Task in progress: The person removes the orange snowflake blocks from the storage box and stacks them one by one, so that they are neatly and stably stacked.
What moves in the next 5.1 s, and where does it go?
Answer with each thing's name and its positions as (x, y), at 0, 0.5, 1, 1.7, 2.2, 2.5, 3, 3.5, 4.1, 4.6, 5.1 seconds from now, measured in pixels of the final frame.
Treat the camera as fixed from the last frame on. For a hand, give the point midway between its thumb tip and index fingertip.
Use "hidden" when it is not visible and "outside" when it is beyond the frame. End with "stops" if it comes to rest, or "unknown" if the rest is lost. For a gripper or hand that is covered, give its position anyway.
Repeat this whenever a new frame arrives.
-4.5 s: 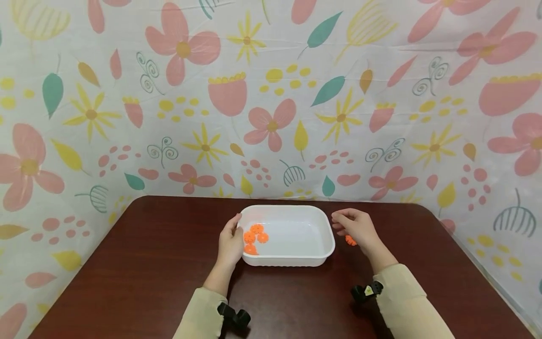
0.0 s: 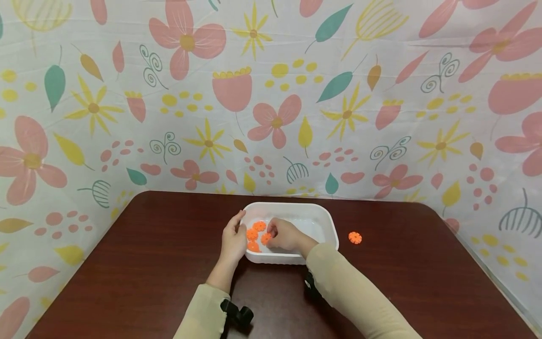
orange snowflake block: (266, 239) (269, 237) (272, 230) (282, 224) (290, 220) (295, 218) (305, 215) (318, 213) (331, 213) (344, 216) (353, 223)
right hand: (277, 240) (279, 233) (282, 227) (292, 222) (301, 218) (306, 216) (316, 213) (329, 210) (342, 210) (354, 215) (365, 221)

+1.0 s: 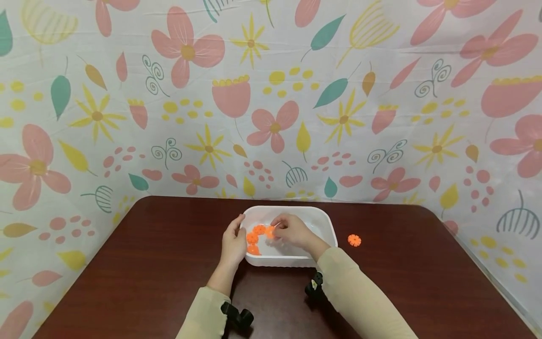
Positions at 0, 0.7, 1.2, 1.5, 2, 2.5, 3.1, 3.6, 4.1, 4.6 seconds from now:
orange snowflake block: (271, 233) (281, 227) (289, 223) (294, 221) (304, 217) (317, 215) (329, 215) (342, 219) (351, 225) (356, 230)
right hand: (281, 230) (291, 225) (300, 221) (305, 219) (315, 216) (328, 213) (341, 213) (353, 217) (363, 223) (367, 228)

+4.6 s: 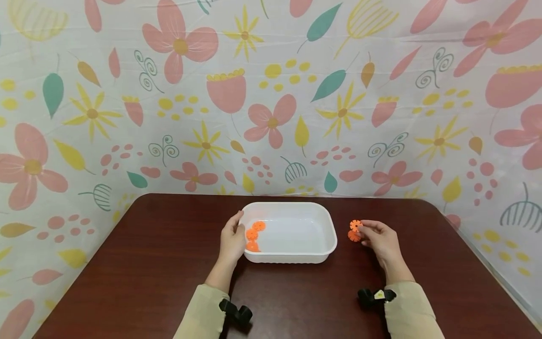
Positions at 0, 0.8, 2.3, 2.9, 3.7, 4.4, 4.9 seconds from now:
right hand: (367, 223) (371, 228) (371, 224) (354, 215) (332, 210) (307, 214) (288, 221)

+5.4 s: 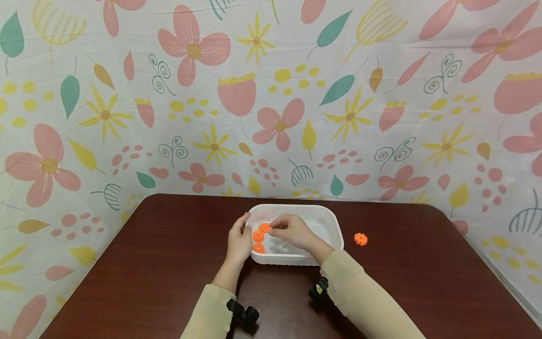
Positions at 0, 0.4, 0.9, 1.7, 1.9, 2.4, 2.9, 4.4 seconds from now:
orange snowflake block: (258, 248) (258, 248) (258, 248) (259, 248) (260, 247) (262, 246) (265, 243) (284, 229)
right hand: (278, 230) (271, 237) (269, 246) (269, 248) (270, 247) (268, 247) (274, 246) (292, 227)

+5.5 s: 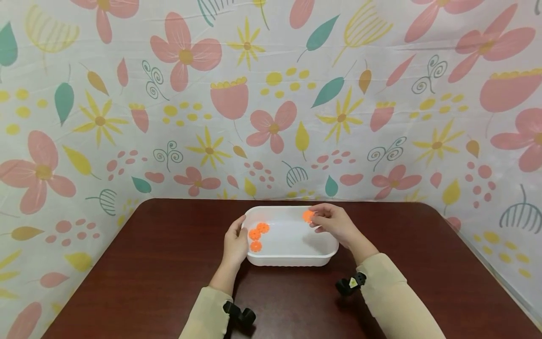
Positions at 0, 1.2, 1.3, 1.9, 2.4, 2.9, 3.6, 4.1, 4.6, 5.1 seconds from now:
orange snowflake block: (308, 217) (342, 221) (344, 222) (352, 225) (358, 231) (357, 233) stops
right hand: (319, 214) (354, 219) (355, 220) (364, 224) (370, 227) (371, 229) (372, 231) (373, 228) (360, 220) (340, 209)

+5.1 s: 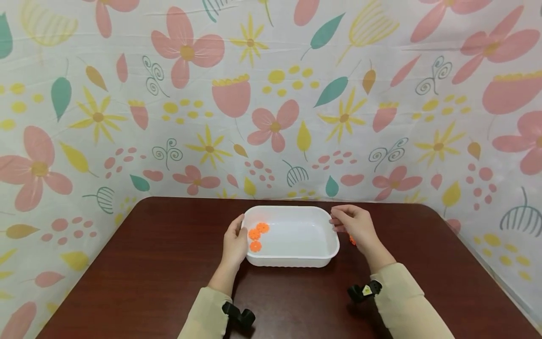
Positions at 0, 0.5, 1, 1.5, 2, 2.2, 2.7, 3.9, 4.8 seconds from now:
orange snowflake block: (256, 247) (256, 247) (256, 247) (256, 247) (256, 247) (256, 247) (254, 246) (260, 241) (269, 227)
right hand: (341, 209) (313, 209) (291, 216) (274, 222) (266, 234) (266, 239) (265, 247) (272, 240) (281, 226)

